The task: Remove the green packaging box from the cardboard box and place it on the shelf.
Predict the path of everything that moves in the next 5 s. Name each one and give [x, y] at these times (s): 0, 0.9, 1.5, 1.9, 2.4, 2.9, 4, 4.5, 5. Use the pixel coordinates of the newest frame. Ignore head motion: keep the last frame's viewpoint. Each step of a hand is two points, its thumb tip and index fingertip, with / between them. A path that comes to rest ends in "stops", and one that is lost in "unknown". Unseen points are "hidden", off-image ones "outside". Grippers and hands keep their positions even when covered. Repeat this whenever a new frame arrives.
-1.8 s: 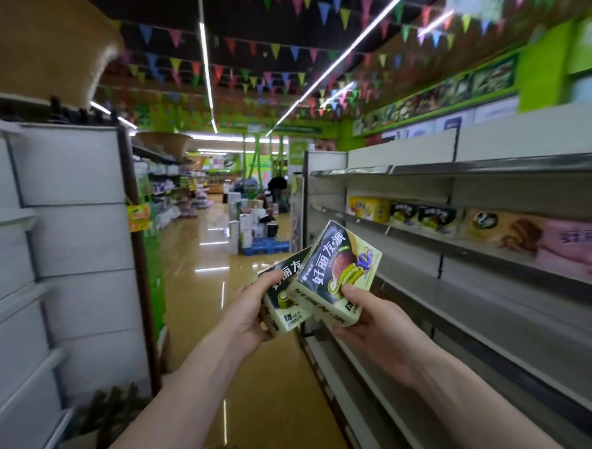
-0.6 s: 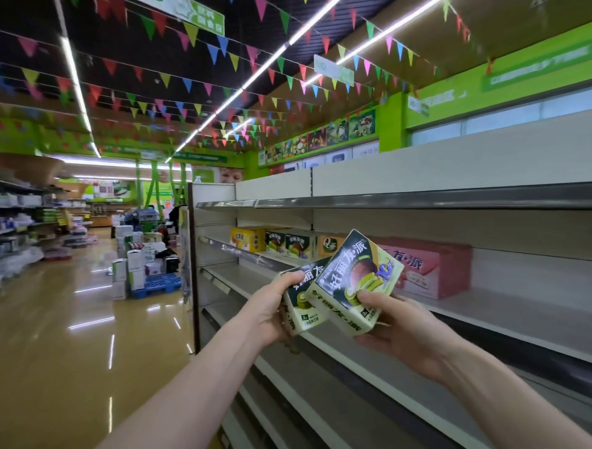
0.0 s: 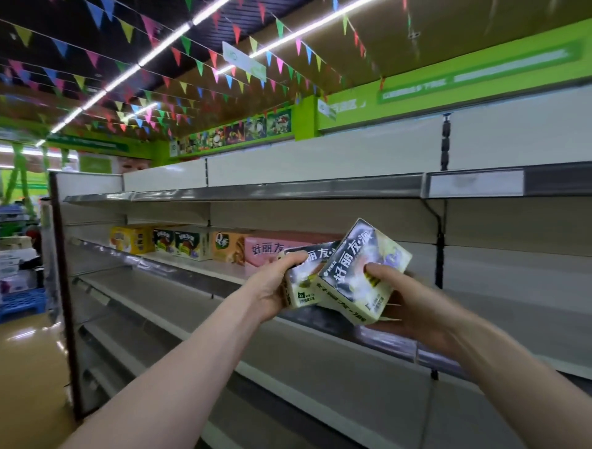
green Orion pie box: [307, 275] [359, 277] [364, 275] [374, 267] [367, 257] [360, 247] [360, 247] hidden hidden
green Orion pie box: [364, 271] [409, 269] [399, 274] [392, 273] [359, 260] [361, 272] [359, 269] stops
left hand: [313, 259]/[312, 264] [361, 271]/[366, 250] [353, 273]/[364, 251] [362, 262]/[364, 248] [351, 268]/[357, 260] [351, 279]/[346, 243] [348, 275]/[343, 236] [339, 271]/[344, 240] [293, 289]/[293, 274]
right hand: [362, 269]/[360, 273] [412, 271]/[414, 271] [400, 274]/[410, 271] [391, 274]/[401, 273] [362, 260]/[373, 258] [364, 286]/[377, 284] [363, 282]/[385, 242] [363, 280]/[375, 251] [311, 289]/[311, 278]

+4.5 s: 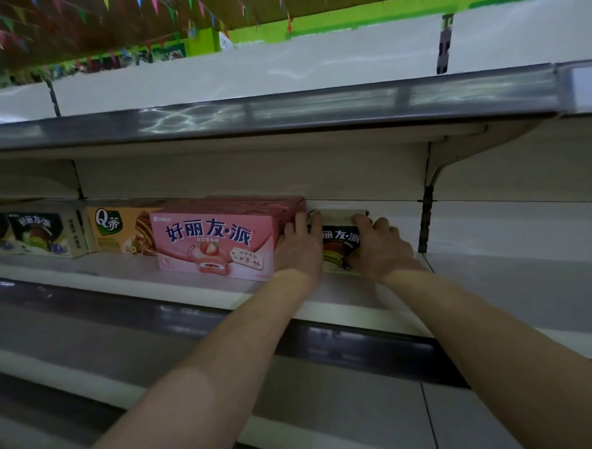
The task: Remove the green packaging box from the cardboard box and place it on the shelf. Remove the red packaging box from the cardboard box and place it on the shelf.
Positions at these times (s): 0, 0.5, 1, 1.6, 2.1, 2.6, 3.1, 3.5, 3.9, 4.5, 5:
left hand: [310, 250]/[313, 205] [261, 302]/[255, 273] unknown
right hand: [346, 260]/[356, 218] [300, 300]/[290, 278] unknown

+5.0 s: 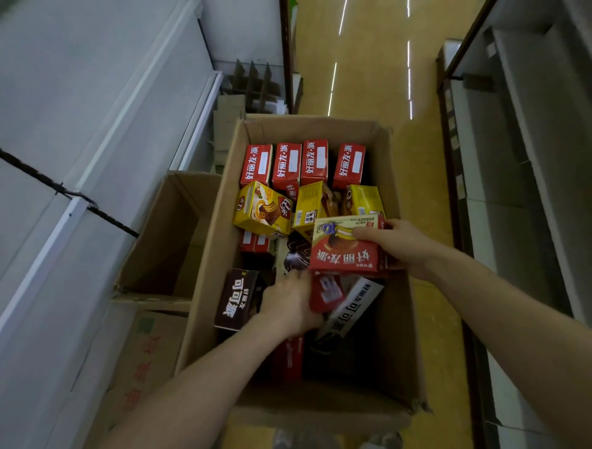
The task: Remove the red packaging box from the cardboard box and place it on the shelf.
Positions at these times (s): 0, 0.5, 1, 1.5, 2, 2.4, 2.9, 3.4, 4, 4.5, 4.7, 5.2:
red Orion pie box: [348, 244] [363, 181] outside hidden hidden hidden hidden hidden hidden hidden hidden hidden
red Orion pie box: [324, 293] [323, 239] outside hidden hidden hidden hidden hidden hidden hidden hidden hidden
left hand: [327, 311]/[314, 275] [322, 197]/[330, 212] outside unknown
right hand: [349, 234]/[361, 234] [386, 149]/[383, 169] unknown

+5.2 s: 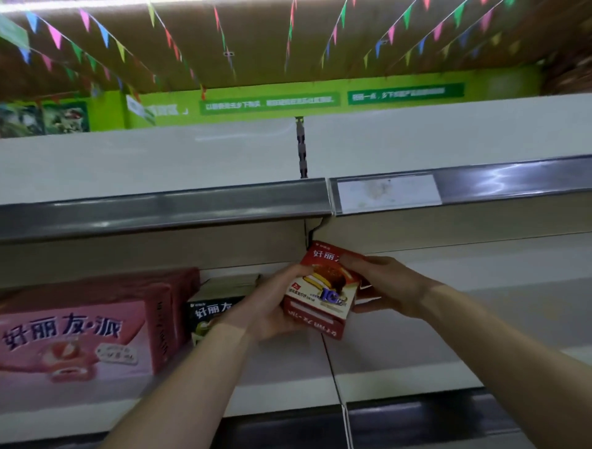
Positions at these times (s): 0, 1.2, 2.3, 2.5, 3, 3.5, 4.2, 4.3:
red Orion pie box: [323, 290] [366, 279] [347, 296] [347, 287] [317, 313] [307, 308] [306, 305] [310, 305]
left hand: [319, 275]/[323, 282] [356, 251]/[354, 266] [312, 260]/[320, 306] [317, 256]/[324, 300] [295, 249]/[286, 260] [308, 325]/[297, 275] [302, 317]/[297, 270] [310, 310]/[308, 270]
right hand: [339, 259]/[336, 273] [386, 271]/[384, 287] [369, 270]/[369, 297] [366, 273]/[364, 295] [328, 310]/[331, 287] [321, 318]/[324, 271] [316, 308]/[313, 268] [315, 308]/[311, 271]

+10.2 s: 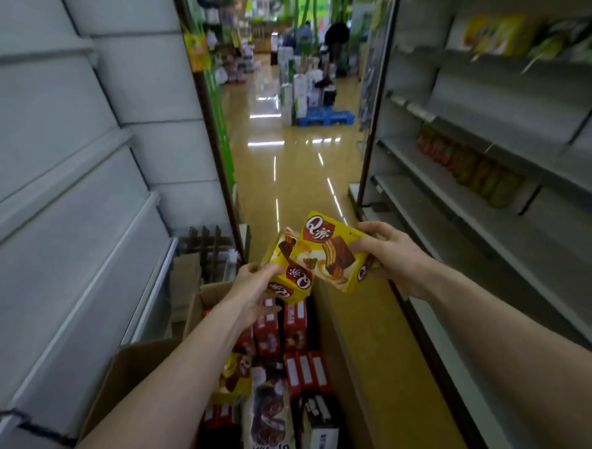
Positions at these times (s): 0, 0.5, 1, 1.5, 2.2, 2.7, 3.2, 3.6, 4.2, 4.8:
yellow Q cake box: [332, 250] [486, 137] outside outside hidden hidden hidden hidden hidden hidden
yellow Q cake box: [290, 269] [403, 196] [569, 153] outside outside hidden hidden hidden hidden hidden
left hand: [283, 268]/[270, 266] [412, 172]/[399, 177] outside/[591, 118] outside outside unknown
right hand: [346, 247]/[353, 228] [558, 106]/[548, 98] outside outside unknown

